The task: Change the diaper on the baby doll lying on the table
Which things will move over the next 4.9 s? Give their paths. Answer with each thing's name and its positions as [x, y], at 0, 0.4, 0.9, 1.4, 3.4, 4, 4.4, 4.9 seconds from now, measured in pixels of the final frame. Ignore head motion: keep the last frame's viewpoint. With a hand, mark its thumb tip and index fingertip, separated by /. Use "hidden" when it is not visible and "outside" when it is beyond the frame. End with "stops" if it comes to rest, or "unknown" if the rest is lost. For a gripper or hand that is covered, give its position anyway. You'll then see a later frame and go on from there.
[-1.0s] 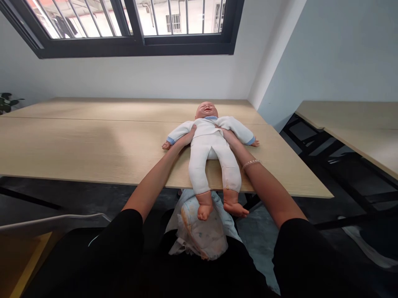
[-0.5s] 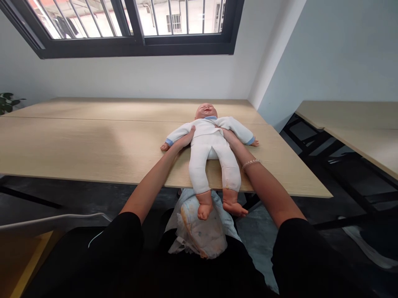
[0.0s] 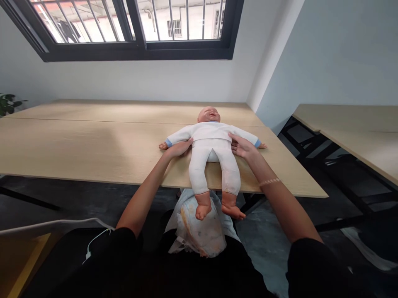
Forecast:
white disposable diaper: [201, 229] [201, 229] [204, 227] [215, 231] [244, 221] [280, 231] [322, 246] [281, 234]
left hand: [193, 140]/[193, 147] [187, 209]/[187, 215] [194, 230]/[207, 222] [205, 229]/[221, 221] [223, 204]/[239, 208] [218, 222]/[221, 202] [199, 197]/[201, 206] [188, 187]/[222, 184]
right hand: [226, 134]/[224, 136] [270, 198]/[275, 199] [211, 246]/[213, 217] [225, 226]/[224, 213] [252, 238]/[245, 223] [294, 231]/[290, 219] [340, 235]/[325, 226] [293, 220]/[283, 216]

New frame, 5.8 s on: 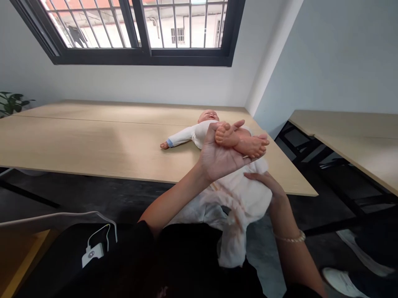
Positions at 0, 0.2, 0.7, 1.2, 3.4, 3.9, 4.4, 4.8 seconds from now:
white disposable diaper: [239, 199] [225, 199] [220, 191] [216, 184] hidden hidden [209, 161] [211, 163]
left hand: [220, 121]/[243, 120] [227, 122]/[244, 121] [214, 114]/[238, 111] [203, 123]/[227, 121] [209, 167]/[231, 162] [208, 167]/[229, 162] [199, 167]/[218, 165] [201, 164]/[222, 163]
right hand: [240, 173]/[240, 163] [225, 165]/[225, 162] unknown

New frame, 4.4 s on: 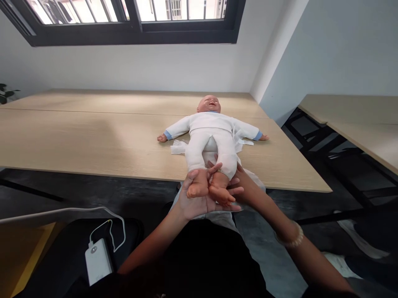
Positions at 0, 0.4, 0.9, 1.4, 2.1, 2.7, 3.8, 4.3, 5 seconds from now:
white disposable diaper: [213, 161] [215, 162] [215, 162] [215, 162] [219, 174] [213, 146] [218, 148] stops
left hand: [200, 168]/[223, 163] [203, 165]/[227, 161] [210, 183]/[218, 174] [193, 191]/[193, 190] [208, 199]/[219, 194] [207, 162]/[204, 143] [238, 134]/[235, 140] [238, 134]/[233, 140] [237, 141]/[234, 128]
right hand: [216, 185]/[207, 172] [219, 211]/[216, 204] [243, 204]/[236, 204] [246, 193]/[250, 183] [239, 202]/[225, 183] [216, 126]/[222, 134] [243, 143]/[246, 141] [242, 146]/[240, 140] [239, 124]/[246, 117]

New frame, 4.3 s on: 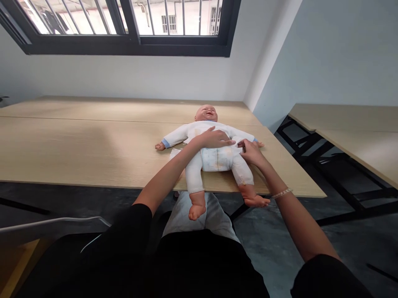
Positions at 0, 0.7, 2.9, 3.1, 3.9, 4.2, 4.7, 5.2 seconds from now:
left hand: [236, 143]/[230, 148] [235, 149]/[231, 136] unknown
right hand: [239, 153]/[237, 148] [236, 133]/[243, 127] [214, 141]/[216, 144] [214, 141]/[216, 144] [214, 143]/[214, 146] [211, 142]/[211, 145] [211, 145]/[211, 146] [188, 147]/[191, 144]

